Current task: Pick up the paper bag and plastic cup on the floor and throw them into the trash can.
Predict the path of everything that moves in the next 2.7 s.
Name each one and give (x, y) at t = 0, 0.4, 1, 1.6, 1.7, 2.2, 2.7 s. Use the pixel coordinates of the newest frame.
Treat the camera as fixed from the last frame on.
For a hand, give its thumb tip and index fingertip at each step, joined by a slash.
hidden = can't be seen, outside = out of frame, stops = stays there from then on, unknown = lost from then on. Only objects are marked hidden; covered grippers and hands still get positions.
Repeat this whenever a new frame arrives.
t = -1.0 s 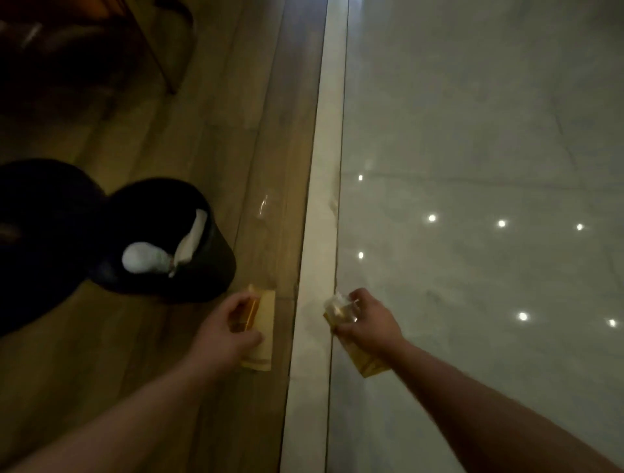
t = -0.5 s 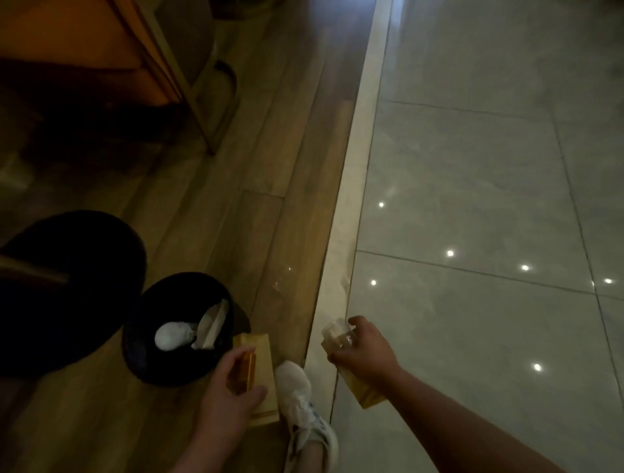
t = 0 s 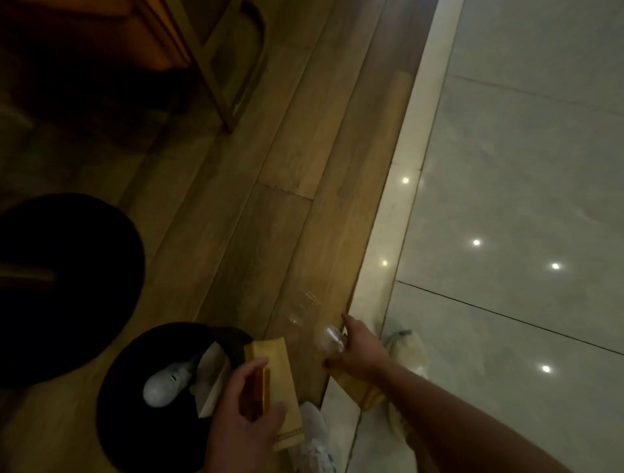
brown paper bag with orange packet: (275, 392) (269, 335) (289, 312) (212, 447) outside outside (122, 452)
brown paper bag bunched with clear plastic: (344, 363) (305, 322) (334, 300) (300, 330) (261, 365) (155, 417) (155, 399)
clear plastic cup: (303, 308) (293, 299) (332, 273) (275, 277) (233, 309) (132, 373) (148, 377)
left hand: (289, 398)/(271, 357) (285, 347)/(267, 313) (304, 320)/(282, 287) (171, 444)/(165, 410) outside/(106, 468) outside (135, 442)/(128, 446)
right hand: (318, 359)/(341, 307) (289, 318)/(309, 285) (315, 294)/(322, 275) (270, 362)/(257, 308) (239, 397)/(223, 338) (144, 451)/(131, 394) (155, 410)/(136, 363)

